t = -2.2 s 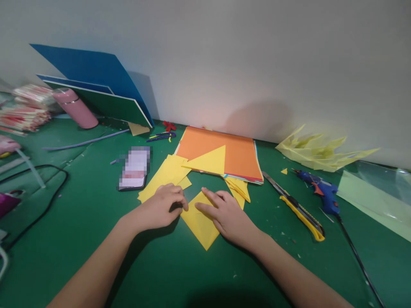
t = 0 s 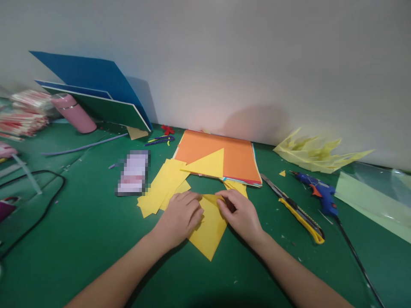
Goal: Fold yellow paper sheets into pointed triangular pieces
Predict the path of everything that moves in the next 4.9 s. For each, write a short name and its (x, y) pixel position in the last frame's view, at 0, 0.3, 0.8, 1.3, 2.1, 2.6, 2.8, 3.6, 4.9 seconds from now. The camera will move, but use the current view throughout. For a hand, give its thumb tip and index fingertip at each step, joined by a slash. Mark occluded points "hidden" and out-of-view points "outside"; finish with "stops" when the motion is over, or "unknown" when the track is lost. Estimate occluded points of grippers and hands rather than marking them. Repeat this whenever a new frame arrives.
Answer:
left hand: (202, 208)/(202, 214) (205, 211)/(206, 206) (207, 216)/(208, 209) (204, 219)/(208, 208) (204, 219)/(207, 207) (205, 219)/(208, 204) (206, 218)/(209, 203) (204, 217)/(207, 204) (204, 218)/(208, 201)

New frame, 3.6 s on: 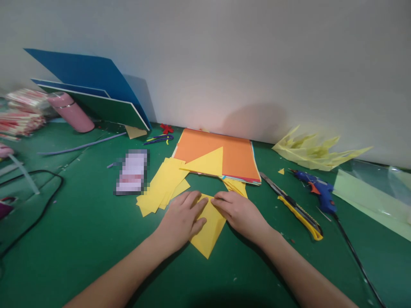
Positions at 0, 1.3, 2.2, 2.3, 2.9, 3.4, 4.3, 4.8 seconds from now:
right hand: (217, 205)/(210, 203) (222, 204)/(209, 197) (211, 210)/(210, 201) (212, 208)/(211, 203) (219, 205)/(215, 207) (215, 207)/(214, 209) (216, 203)/(210, 194) (215, 203)/(210, 195)

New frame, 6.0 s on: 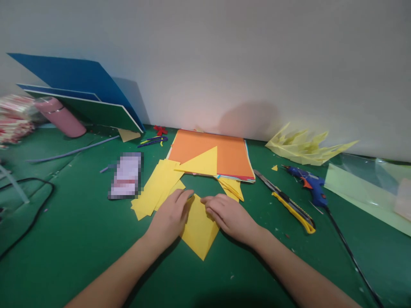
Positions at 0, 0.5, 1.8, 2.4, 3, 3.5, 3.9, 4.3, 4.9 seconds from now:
left hand: (185, 204)/(194, 194) (183, 198)/(185, 189) (182, 203)/(182, 209) (178, 206)/(186, 211) (183, 208)/(186, 216) (185, 210)/(187, 220) (185, 211)/(187, 217) (181, 207)/(197, 202) (178, 209)/(180, 218)
right hand: (208, 209)/(206, 215) (207, 207)/(201, 212) (212, 213)/(195, 208) (214, 214)/(193, 208) (213, 213)/(194, 208) (213, 213)/(194, 208) (213, 214)/(194, 208) (212, 214)/(194, 206) (212, 216)/(194, 211)

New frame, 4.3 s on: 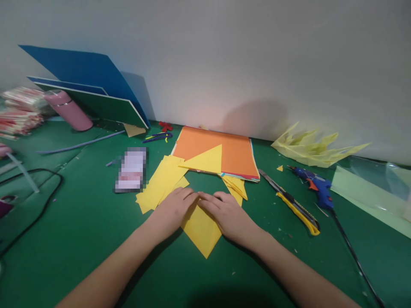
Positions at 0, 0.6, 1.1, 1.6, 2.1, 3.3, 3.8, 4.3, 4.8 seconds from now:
yellow folded paper sheet: (203, 225) (201, 227) (201, 227) (202, 228) (202, 228) (202, 227) (204, 229) (202, 209) (202, 213)
left hand: (184, 202)/(200, 198) (181, 204)/(183, 213) (186, 203)/(179, 204) (200, 211)/(194, 216) (189, 210)/(186, 214) (182, 224)/(181, 220) (183, 223)/(189, 211) (184, 199)/(190, 203) (186, 206)/(198, 211)
right hand: (215, 210)/(197, 202) (214, 212)/(197, 207) (214, 212)/(198, 207) (217, 211)/(199, 202) (216, 211)/(196, 203) (217, 212)/(198, 193) (216, 206)/(211, 180) (223, 202)/(211, 195) (215, 215)/(203, 217)

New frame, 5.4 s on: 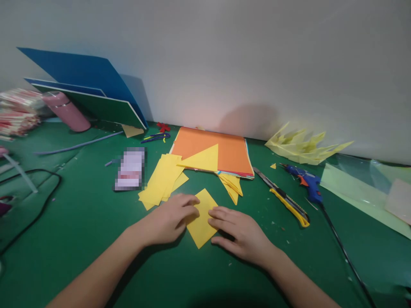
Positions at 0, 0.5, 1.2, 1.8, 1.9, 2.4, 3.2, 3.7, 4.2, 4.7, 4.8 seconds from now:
yellow folded paper sheet: (202, 218) (202, 219) (205, 204) (202, 209) (203, 208) (203, 207) (202, 209) stops
left hand: (185, 217)/(197, 220) (195, 255)/(200, 222) (192, 205)/(192, 202) (187, 216)/(184, 211) (189, 218)/(185, 211) (194, 215)/(189, 218) (191, 215)/(183, 219) (175, 219)/(174, 222) (179, 212)/(172, 219) (180, 212)/(170, 219) (178, 215)/(170, 219)
right hand: (211, 241)/(206, 225) (210, 239)/(204, 220) (220, 209)/(212, 199) (219, 210)/(211, 203) (216, 212)/(212, 201) (217, 213)/(214, 214) (219, 212)/(211, 213) (217, 213)/(215, 214) (220, 213)/(206, 209) stops

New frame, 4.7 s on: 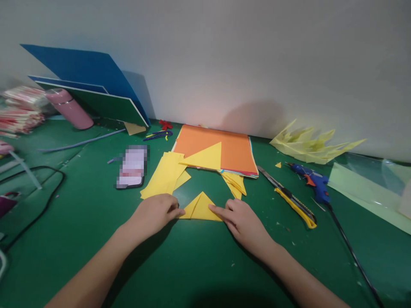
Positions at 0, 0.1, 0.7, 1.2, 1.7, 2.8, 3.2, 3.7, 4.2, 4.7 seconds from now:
left hand: (182, 210)/(172, 217) (180, 213)/(172, 217) (179, 211)/(191, 214) (196, 214)/(194, 216) (204, 214)/(197, 214) (196, 204)/(197, 197) (195, 204)/(196, 202) (192, 205)/(194, 210) (191, 206)/(192, 215) (189, 210)/(192, 216)
right hand: (223, 212)/(208, 207) (222, 212)/(207, 207) (222, 212)/(208, 207) (216, 212)/(208, 208) (212, 214)/(209, 209) (213, 209)/(209, 198) (214, 209)/(209, 206) (214, 209)/(207, 210) (214, 212)/(212, 218) (214, 215)/(208, 217)

